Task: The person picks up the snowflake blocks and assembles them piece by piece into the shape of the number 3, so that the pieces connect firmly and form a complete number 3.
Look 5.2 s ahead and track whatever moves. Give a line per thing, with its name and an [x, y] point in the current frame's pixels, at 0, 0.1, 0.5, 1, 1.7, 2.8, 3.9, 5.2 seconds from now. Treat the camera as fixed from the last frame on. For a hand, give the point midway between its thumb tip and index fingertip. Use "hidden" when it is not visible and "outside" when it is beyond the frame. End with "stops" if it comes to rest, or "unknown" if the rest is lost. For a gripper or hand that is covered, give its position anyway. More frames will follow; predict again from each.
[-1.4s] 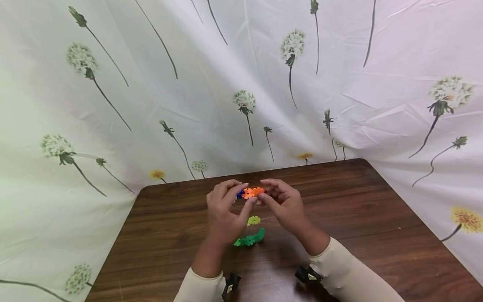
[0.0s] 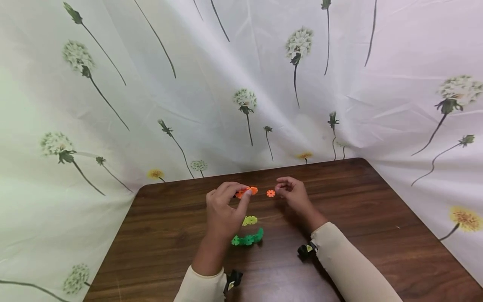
multicolored snowflake block assembly: [245, 221] [245, 221] [246, 222] [235, 221] [243, 224] [250, 225] [252, 226] [260, 224]
left hand: [240, 190] [240, 190] [239, 191] [223, 188] [231, 193] [238, 194] [242, 196] [236, 197]
right hand: [266, 185] [266, 186] [264, 191] [261, 192] [263, 194] [255, 196] [253, 196] [256, 194]

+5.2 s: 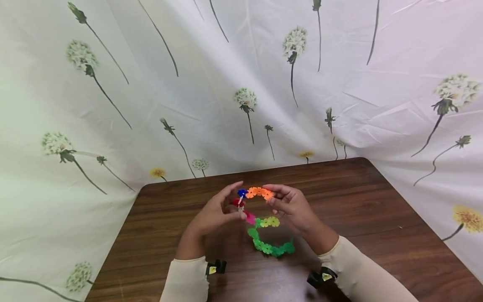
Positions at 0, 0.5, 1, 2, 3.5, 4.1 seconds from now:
orange snowflake block: [268, 195] [268, 195] [273, 193] [276, 184] [272, 191] [273, 196]
left hand: [236, 196] [235, 208] [238, 203] [242, 204] [244, 210] [241, 214]
right hand: [256, 193] [256, 194] [264, 201] [269, 213] [265, 213] [264, 214]

